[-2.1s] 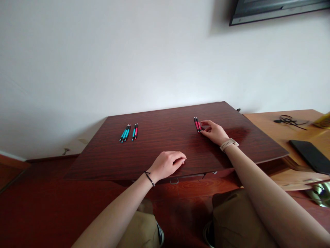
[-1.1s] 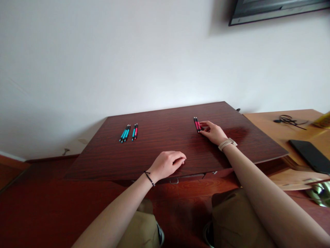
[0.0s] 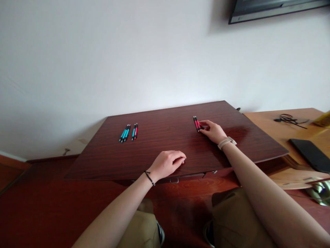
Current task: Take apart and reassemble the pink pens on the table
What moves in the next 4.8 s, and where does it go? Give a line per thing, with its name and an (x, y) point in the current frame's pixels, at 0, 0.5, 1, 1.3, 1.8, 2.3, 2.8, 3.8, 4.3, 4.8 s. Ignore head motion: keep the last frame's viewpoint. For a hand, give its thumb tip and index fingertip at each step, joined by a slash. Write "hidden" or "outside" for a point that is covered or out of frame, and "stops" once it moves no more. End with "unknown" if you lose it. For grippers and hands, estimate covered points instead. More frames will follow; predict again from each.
left hand: (183, 160)/(186, 161) (184, 159)/(186, 161) (183, 160)/(186, 161) (184, 159)/(186, 161) (183, 159)/(186, 161) (183, 160)/(186, 161) (184, 159)/(186, 161) (175, 151)/(177, 152) (144, 139)/(139, 134) (146, 139)/(143, 135)
right hand: (201, 131)/(199, 123) (200, 130)/(199, 124) (201, 130)/(200, 124) (201, 131)/(200, 125) (198, 131)/(198, 127) (198, 131)/(198, 128) (198, 131)/(197, 128) (177, 147)/(174, 140) stops

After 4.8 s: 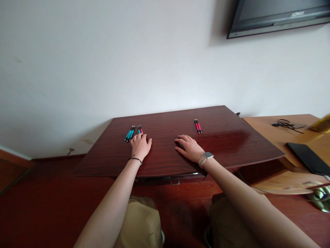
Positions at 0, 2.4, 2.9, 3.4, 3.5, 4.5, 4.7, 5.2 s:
pink pen with black ends: (142, 131) (166, 135) (166, 135) (166, 135) (166, 135) (166, 133) (167, 133) (172, 136)
right hand: (176, 148)/(175, 142) (176, 146)/(175, 140) (176, 146)/(175, 140) (177, 145)/(176, 141) (178, 145)/(176, 141) (179, 144)/(176, 140) (182, 140)/(180, 135) (183, 136)/(182, 132)

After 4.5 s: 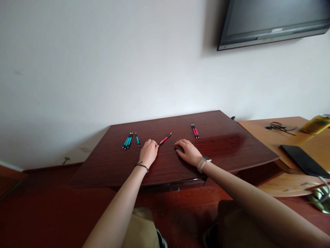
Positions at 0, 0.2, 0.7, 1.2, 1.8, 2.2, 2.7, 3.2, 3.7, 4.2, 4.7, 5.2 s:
pink pen with black ends: (164, 139) (165, 139) (170, 142) (174, 143) (174, 143) (173, 143) (174, 143) (173, 144) (172, 145) (173, 140) (175, 126) (177, 125)
left hand: (157, 146)/(157, 148) (157, 144)/(156, 146) (158, 146)/(158, 148) (162, 144)/(161, 143) (162, 146)/(162, 145) (161, 145)/(161, 144) (162, 144)/(162, 145) (162, 146)/(161, 144) (161, 143)/(161, 147) (162, 140)/(161, 144) (163, 123)/(164, 131) (166, 125)/(166, 135)
right hand: (178, 150)/(175, 146) (180, 146)/(178, 141) (181, 142)/(180, 138) (182, 140)/(184, 147) (181, 145)/(183, 145) (181, 143)/(181, 144) (182, 143)/(181, 142) (181, 144)/(180, 143) (180, 145)/(178, 144) (180, 140)/(180, 139) (174, 125)/(171, 126) (177, 122)/(174, 124)

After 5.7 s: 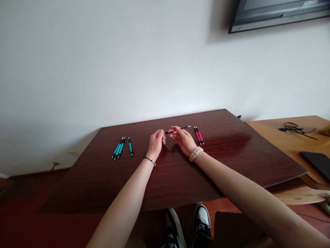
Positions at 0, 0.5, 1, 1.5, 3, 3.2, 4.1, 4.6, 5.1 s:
left hand: (163, 130)/(164, 139) (165, 134)/(165, 139) (159, 140)/(160, 141) (160, 140)/(163, 141) (156, 141)/(158, 142) (156, 141)/(157, 142) (167, 138)/(167, 138) (165, 135)/(166, 139) (165, 135)/(167, 139)
right hand: (176, 127)/(173, 128) (180, 125)/(176, 127) (179, 125)/(175, 127) (172, 130)/(170, 132) (170, 133)/(169, 135) (170, 133)/(169, 135) (174, 129)/(175, 131) (178, 126)/(175, 131) (182, 124)/(175, 129)

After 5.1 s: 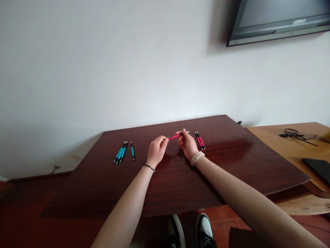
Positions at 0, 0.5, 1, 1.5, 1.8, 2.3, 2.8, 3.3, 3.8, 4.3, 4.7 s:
left hand: (167, 139)/(168, 144) (165, 139)/(165, 147) (167, 139)/(167, 142) (167, 140)/(168, 139) (167, 139)/(167, 142) (167, 139)/(167, 140) (167, 140)/(165, 135) (167, 140)/(167, 140) (166, 140)/(166, 137) (164, 138)/(164, 144) (163, 136)/(161, 147)

